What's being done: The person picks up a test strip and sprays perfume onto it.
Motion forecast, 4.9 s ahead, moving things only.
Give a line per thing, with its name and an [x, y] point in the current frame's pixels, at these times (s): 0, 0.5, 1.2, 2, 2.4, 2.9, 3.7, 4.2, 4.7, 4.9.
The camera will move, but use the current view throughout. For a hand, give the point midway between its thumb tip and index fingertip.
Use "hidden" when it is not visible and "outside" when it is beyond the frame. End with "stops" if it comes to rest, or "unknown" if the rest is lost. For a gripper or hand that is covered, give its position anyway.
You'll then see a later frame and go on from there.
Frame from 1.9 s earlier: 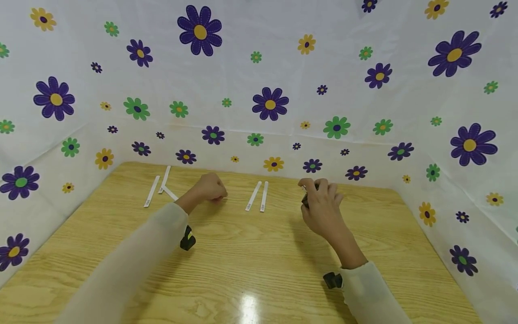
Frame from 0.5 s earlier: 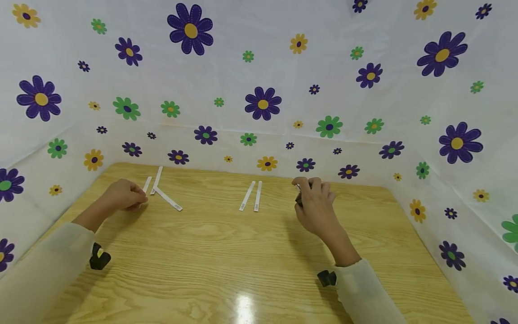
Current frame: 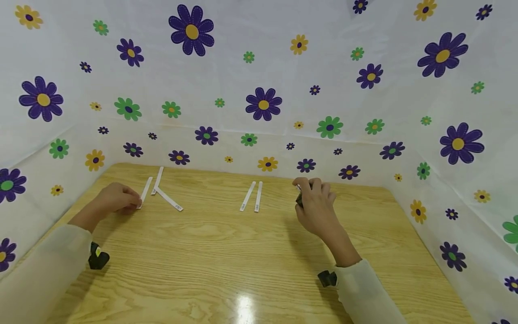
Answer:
white paper test strip: [144, 193] [144, 192] [142, 192] [142, 192] [143, 186] [154, 182] [191, 177] [213, 181] [236, 185] [244, 188]
left hand: [146, 201] [147, 201] [146, 202] [144, 200] [144, 198] [154, 192] [189, 188] [208, 192] [231, 196] [238, 198]

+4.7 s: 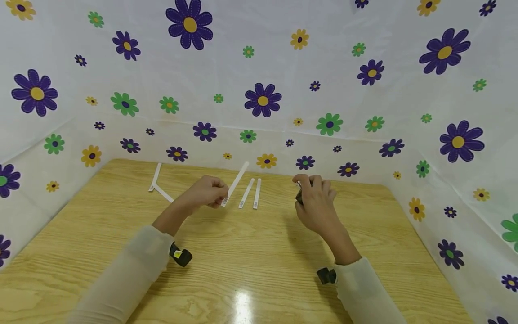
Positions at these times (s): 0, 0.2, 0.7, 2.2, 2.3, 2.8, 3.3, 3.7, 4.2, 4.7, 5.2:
white paper test strip: [235, 184] [243, 186] [265, 194] [274, 205] stops
left hand: [229, 193] [237, 195] [258, 203] [269, 213] stops

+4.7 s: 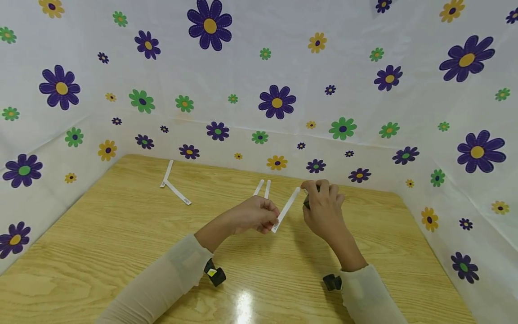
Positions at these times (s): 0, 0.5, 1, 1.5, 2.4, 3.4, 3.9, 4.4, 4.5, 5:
white paper test strip: [286, 210] [285, 209] [278, 202] [268, 192] [250, 189] [247, 192] stops
left hand: [280, 218] [278, 217] [272, 210] [263, 200] [244, 196] [243, 199] [236, 197] [226, 196] [223, 196] [207, 195]

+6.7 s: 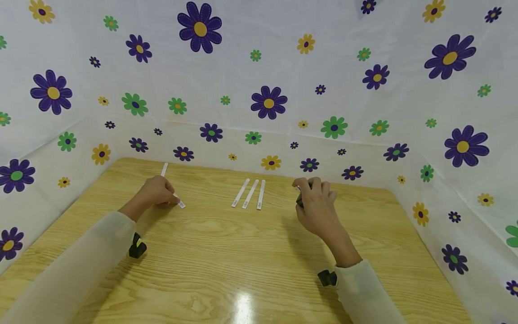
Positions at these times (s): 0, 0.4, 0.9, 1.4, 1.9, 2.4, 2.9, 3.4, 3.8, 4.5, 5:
white paper test strip: [176, 198] [177, 194] [178, 193] [175, 192] [180, 193] [179, 194] [178, 194] [179, 194] [179, 195] [181, 195] [190, 191]

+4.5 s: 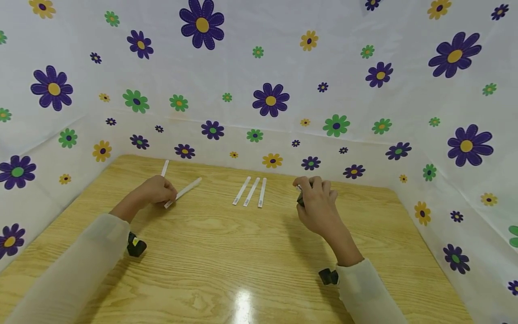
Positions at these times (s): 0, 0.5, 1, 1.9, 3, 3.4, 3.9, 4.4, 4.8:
white paper test strip: [183, 193] [191, 189] [204, 188] [232, 190] [269, 194] [276, 198] [279, 198] stops
left hand: [180, 197] [187, 195] [202, 194] [229, 195] [264, 201] [270, 205] [273, 205] stops

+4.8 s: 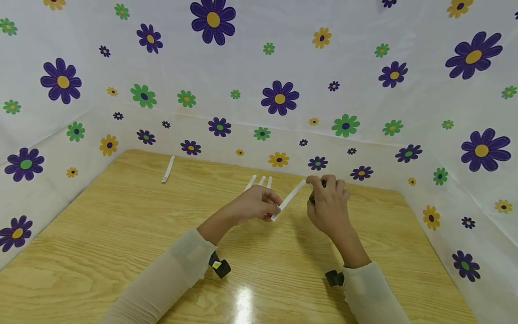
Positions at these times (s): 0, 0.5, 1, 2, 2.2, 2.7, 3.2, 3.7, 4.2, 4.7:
white paper test strip: [288, 200] [289, 201] [289, 201] [289, 202] [289, 202] [283, 197] [268, 190] [252, 185] [243, 185] [241, 186]
left hand: [281, 207] [282, 207] [282, 208] [282, 209] [281, 208] [277, 204] [265, 196] [250, 191] [242, 190] [240, 192]

